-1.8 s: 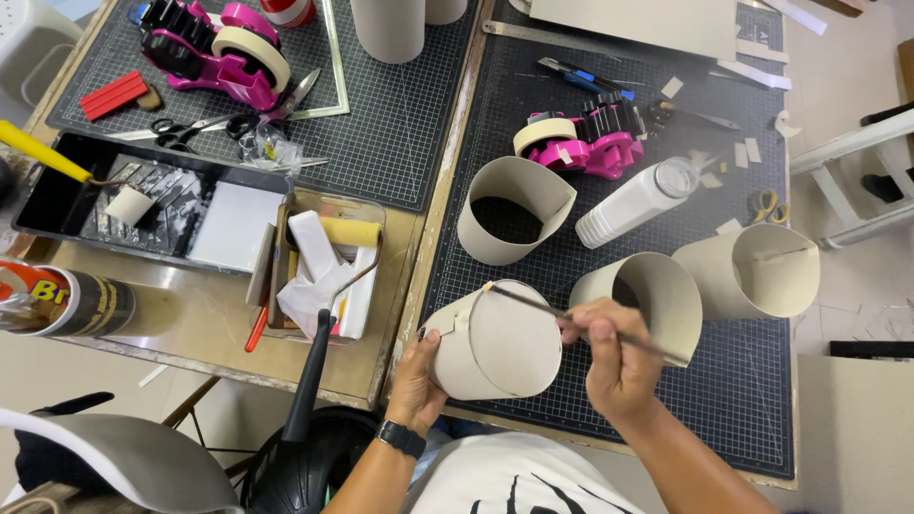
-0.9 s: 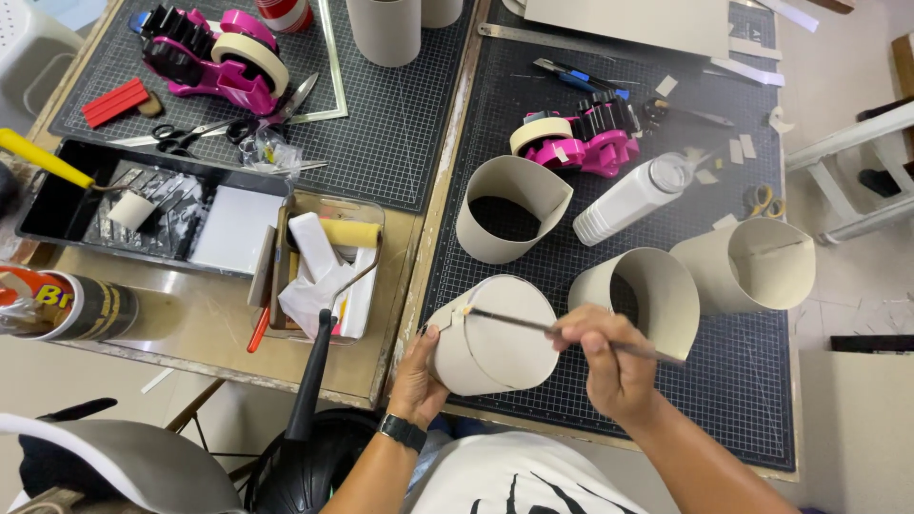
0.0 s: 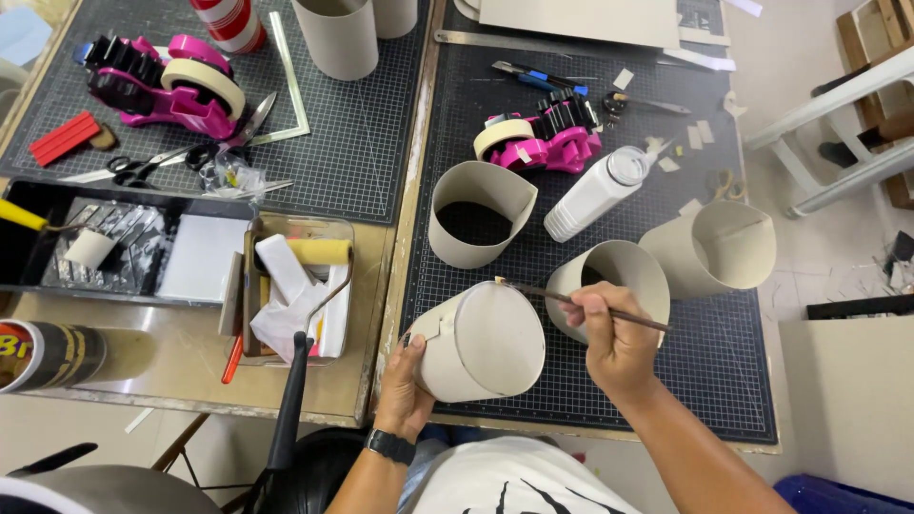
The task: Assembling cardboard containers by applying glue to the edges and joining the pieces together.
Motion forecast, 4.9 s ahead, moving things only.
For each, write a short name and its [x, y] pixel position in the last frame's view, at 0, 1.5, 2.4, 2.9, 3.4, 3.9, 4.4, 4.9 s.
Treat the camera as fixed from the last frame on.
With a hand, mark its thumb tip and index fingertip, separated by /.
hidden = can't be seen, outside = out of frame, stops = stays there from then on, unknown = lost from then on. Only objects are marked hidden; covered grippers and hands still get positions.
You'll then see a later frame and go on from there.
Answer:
long thin glue brush: [583, 303] [738, 164] [632, 286] [600, 293] [608, 300] [596, 302] [616, 317] [626, 325]
right hand: [594, 299]/[578, 303] [791, 141]/[759, 161] [646, 282]/[627, 281] [610, 291]/[593, 292] [618, 298]/[603, 305] [605, 306]/[588, 302] [625, 321]/[609, 318] [630, 325]/[615, 325]

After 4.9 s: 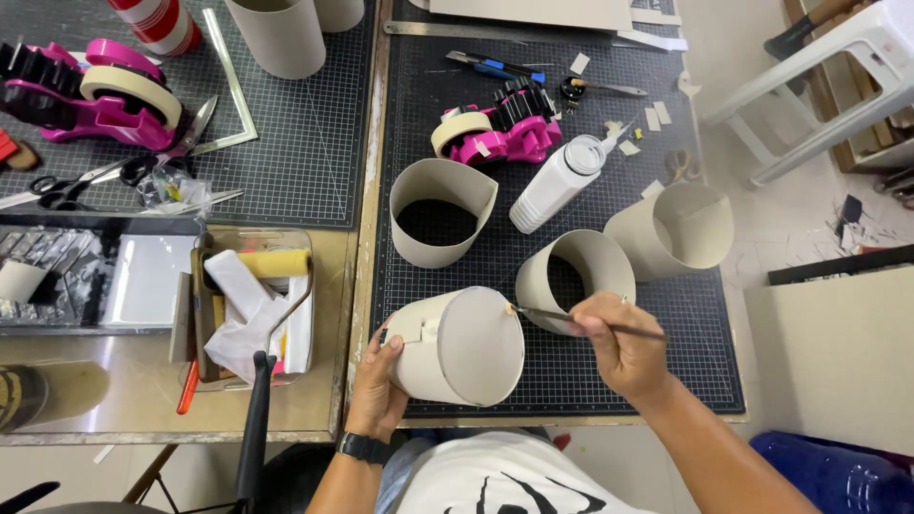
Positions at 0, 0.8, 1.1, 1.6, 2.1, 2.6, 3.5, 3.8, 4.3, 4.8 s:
long thin glue brush: [587, 321] [601, 372] [587, 345] [604, 358] [659, 122] [706, 131] [553, 327] [529, 348] [528, 355] [540, 355]
right hand: [591, 321]/[577, 322] [596, 368]/[595, 382] [587, 348]/[581, 347] [622, 342]/[597, 353] [663, 102]/[648, 112] [754, 99]/[714, 123] [589, 314]/[554, 325] [540, 340]/[517, 350] [539, 347]/[513, 360] [557, 345]/[526, 359]

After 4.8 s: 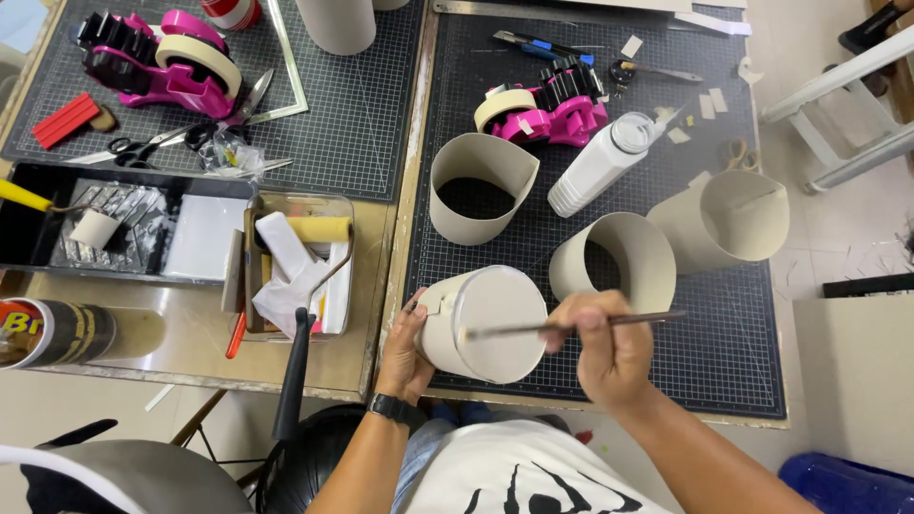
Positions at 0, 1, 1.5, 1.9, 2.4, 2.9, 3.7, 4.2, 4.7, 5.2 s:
long thin glue brush: [574, 324] [580, 315] [560, 363] [562, 373] [563, 371] [574, 395] [600, 383] [614, 363] [616, 382] [690, 300]
right hand: [592, 315]/[560, 328] [597, 308]/[567, 316] [569, 355]/[552, 361] [572, 373]/[550, 372] [573, 374]/[550, 371] [580, 400]/[561, 399] [607, 370]/[595, 381] [624, 342]/[609, 368] [603, 381]/[599, 388] [691, 287]/[663, 296]

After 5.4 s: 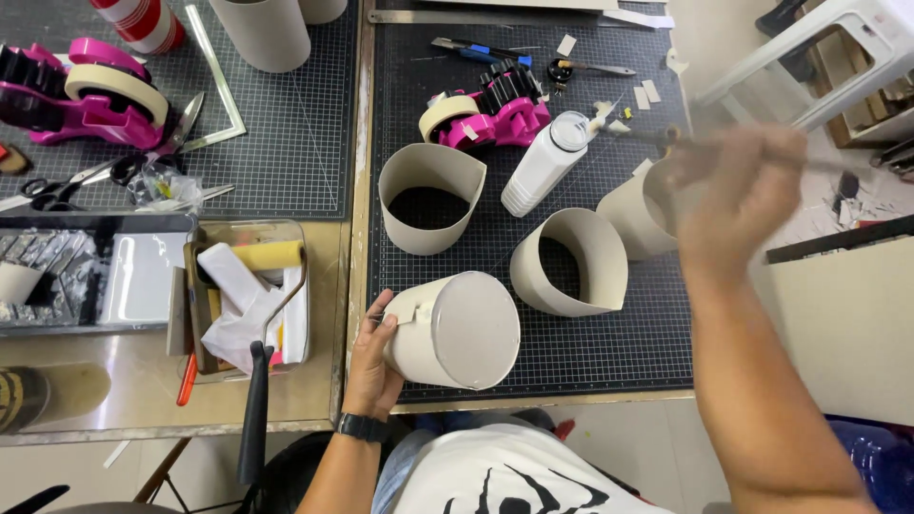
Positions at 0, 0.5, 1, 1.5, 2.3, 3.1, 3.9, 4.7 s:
long thin glue brush: [721, 148] [698, 75] [681, 111] [609, 288] [574, 303] [561, 352] [573, 333] [517, 319]
right hand: [753, 130]/[721, 136] [696, 46]/[679, 60] [723, 80]/[697, 98] [626, 264]/[601, 289] [561, 294]/[558, 309] [562, 336]/[550, 360] [583, 303]/[568, 334] [543, 291]/[530, 307]

